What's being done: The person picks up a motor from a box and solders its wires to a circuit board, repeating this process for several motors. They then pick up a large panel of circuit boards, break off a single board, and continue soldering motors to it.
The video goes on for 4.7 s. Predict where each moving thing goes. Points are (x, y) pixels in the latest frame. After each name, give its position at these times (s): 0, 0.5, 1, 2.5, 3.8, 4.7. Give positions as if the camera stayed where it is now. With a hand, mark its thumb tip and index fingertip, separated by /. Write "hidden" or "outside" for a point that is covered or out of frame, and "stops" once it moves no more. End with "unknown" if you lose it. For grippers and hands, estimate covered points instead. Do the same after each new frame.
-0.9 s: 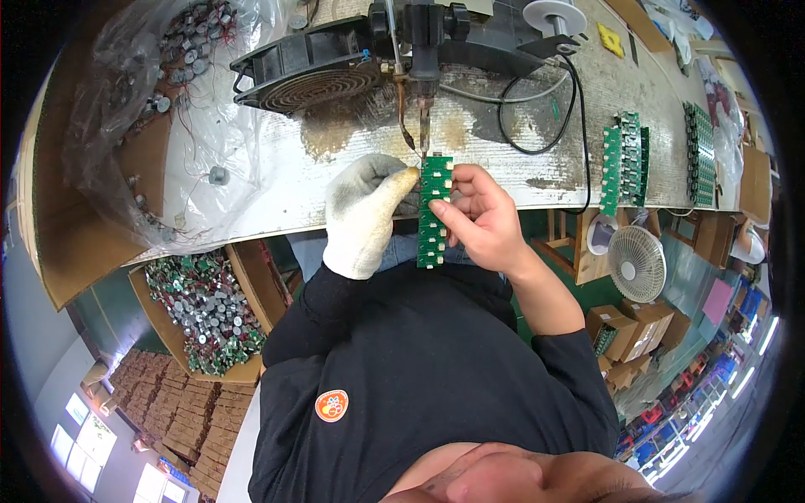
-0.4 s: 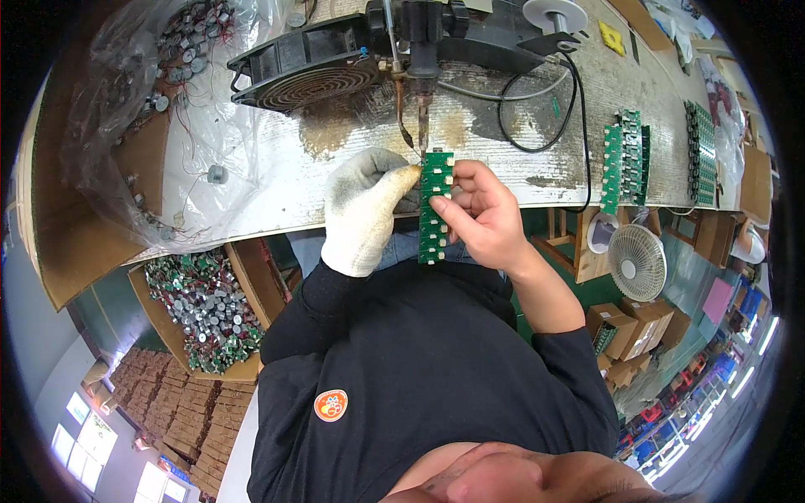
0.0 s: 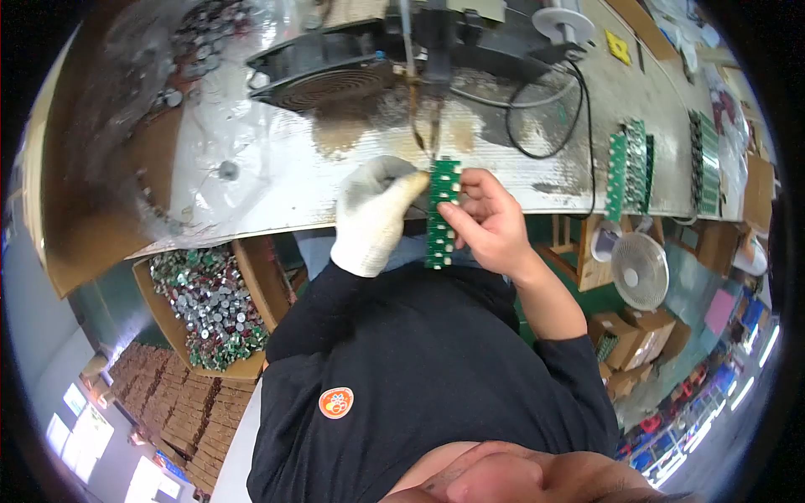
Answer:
green circuit board strip: (443, 214) (474, 193) (496, 158) (449, 199) stops
small silver motor with wires: (228, 170) (239, 166) hidden (381, 160) (381, 158) hidden
left hand: (424, 177)/(423, 176) (256, 169)/(238, 177) (225, 171)/(221, 171) (424, 179)/(426, 181) (428, 180)/(427, 185) (424, 169)/(424, 168)
right hand: (448, 210)/(451, 185) (471, 195)/(478, 156) (496, 161)/(509, 130) (451, 208)/(453, 163) stops

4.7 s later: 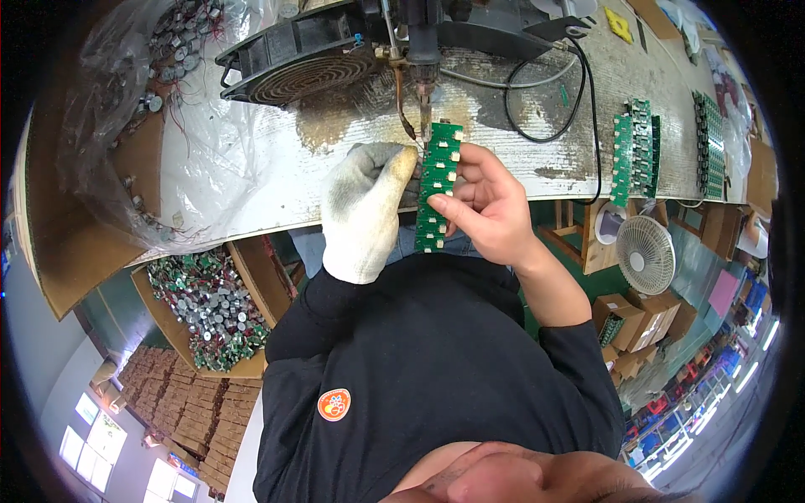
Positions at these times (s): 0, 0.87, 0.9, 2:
green circuit board strip: (438, 187) (456, 156) (456, 158) (440, 160)
small silver motor with wires: hidden (163, 106) (163, 106) (269, 176)
left hand: (405, 155)/(407, 155) (260, 163)/(236, 147) (229, 162)/(209, 147) (334, 169)/(335, 158)
right hand: (439, 202)/(441, 151) (455, 168)/(469, 123) (454, 170)/(469, 123) (441, 190)/(456, 121)

